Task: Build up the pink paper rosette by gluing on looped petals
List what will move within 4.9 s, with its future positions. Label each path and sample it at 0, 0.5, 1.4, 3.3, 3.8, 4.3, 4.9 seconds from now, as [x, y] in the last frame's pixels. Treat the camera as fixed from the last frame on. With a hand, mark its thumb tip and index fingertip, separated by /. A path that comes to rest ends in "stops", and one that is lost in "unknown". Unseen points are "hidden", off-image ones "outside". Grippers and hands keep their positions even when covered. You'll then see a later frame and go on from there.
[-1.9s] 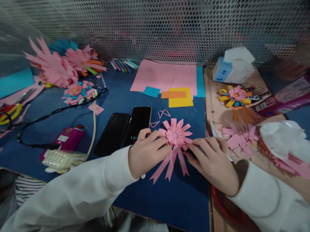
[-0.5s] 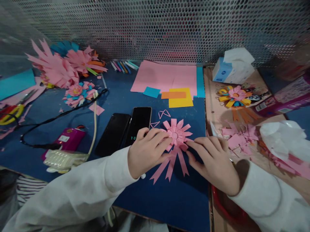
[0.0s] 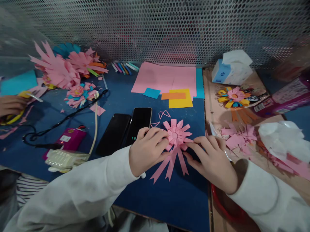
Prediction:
pink paper rosette: [176, 135] [176, 136] [176, 136] [176, 136] hidden hidden [178, 141]
yellow hot glue gun: [23, 96] [23, 96] [23, 96] hidden [246, 120] [243, 126] [227, 142]
left hand: [171, 149]/[167, 144] [172, 151]/[167, 144] [176, 169]/[174, 131] unknown
right hand: [187, 151]/[187, 147] [187, 151]/[187, 147] [189, 155]/[185, 151] [199, 160]/[193, 139] [231, 162]/[218, 158] [240, 154]/[228, 154] [227, 181]/[209, 164]

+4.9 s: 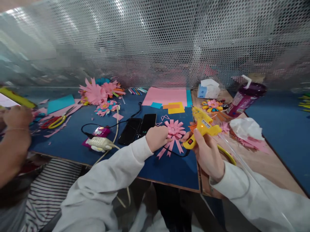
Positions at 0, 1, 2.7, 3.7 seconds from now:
yellow hot glue gun: [202, 124] [190, 132] [188, 135] [194, 116]
looped pink paper petal: hidden [165, 120] [167, 119] [191, 148]
left hand: [172, 139]/[166, 137] [165, 121]/[165, 118] [166, 121]/[166, 117] [189, 151]/[188, 144]
right hand: [194, 131]/[189, 131] [184, 139]/[182, 149] [182, 141]/[185, 155] [198, 117]/[182, 117]

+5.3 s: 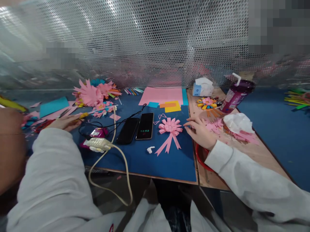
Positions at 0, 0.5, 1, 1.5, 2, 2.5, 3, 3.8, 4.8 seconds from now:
pink paper rosette: [170, 126] [170, 126] [170, 126] [171, 126] [169, 119] [173, 107] [168, 109] stops
looped pink paper petal: hidden hidden [81, 108] [162, 119] [162, 121] [162, 118] [162, 119] [158, 115] [158, 115]
right hand: [186, 127]/[184, 127] [187, 128]/[185, 127] [187, 127]/[184, 127] [171, 123]/[173, 121] [171, 117]/[173, 118] [176, 104]/[179, 105] [171, 107]/[175, 108] stops

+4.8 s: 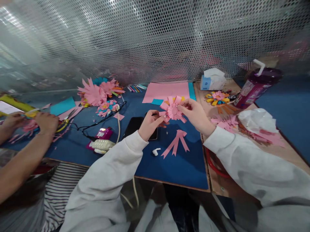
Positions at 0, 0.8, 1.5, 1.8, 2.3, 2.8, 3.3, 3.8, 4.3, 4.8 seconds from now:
pink paper rosette: [173, 110] [169, 112] [169, 121] [172, 125] stops
left hand: [167, 116]/[159, 113] [152, 105]/[168, 119] [168, 122]/[167, 120] [171, 126]/[170, 126] stops
right hand: [177, 106]/[180, 107] [177, 120]/[178, 126] [181, 110]/[179, 107] [173, 115]/[173, 112] [173, 117]/[174, 112] [174, 116]/[174, 114] [172, 119]/[174, 120] stops

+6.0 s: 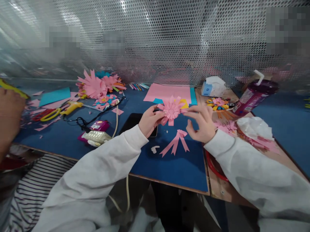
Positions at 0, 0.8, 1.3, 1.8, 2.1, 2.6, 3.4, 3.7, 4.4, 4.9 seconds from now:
pink paper rosette: [171, 110] [175, 113] [176, 114] [176, 114] [176, 114] [177, 114] [176, 114] [172, 111] [178, 125] [179, 127]
left hand: [168, 114]/[165, 107] [170, 117]/[163, 103] [173, 120]/[163, 102] [172, 120]/[160, 103] [172, 120]/[160, 103] [175, 121]/[164, 103] [175, 121]/[168, 109] [170, 114]/[165, 108] [175, 123]/[175, 118] [175, 136]/[176, 128]
right hand: [186, 120]/[182, 116] [175, 120]/[180, 125] [175, 121]/[183, 126] [175, 122]/[183, 127] [175, 121]/[182, 127] [174, 122]/[180, 127] [175, 122]/[181, 127] [183, 116]/[179, 119] [186, 136]/[186, 133] [186, 136]/[185, 135]

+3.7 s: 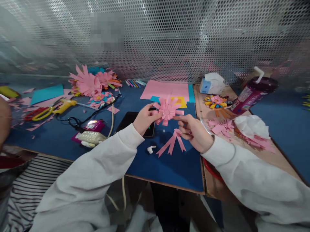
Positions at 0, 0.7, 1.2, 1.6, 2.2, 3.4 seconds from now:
pink paper rosette: [168, 110] [175, 124] stops
left hand: [166, 114]/[161, 107] [172, 122]/[172, 116] [172, 135]/[173, 127] [171, 137]/[174, 128] [166, 133]/[169, 126] [172, 144]/[173, 115]
right hand: [179, 116]/[175, 118] [182, 135]/[182, 131] [182, 135]/[182, 134] [183, 136]/[180, 133] [183, 134]/[182, 132] [180, 135]/[183, 135]

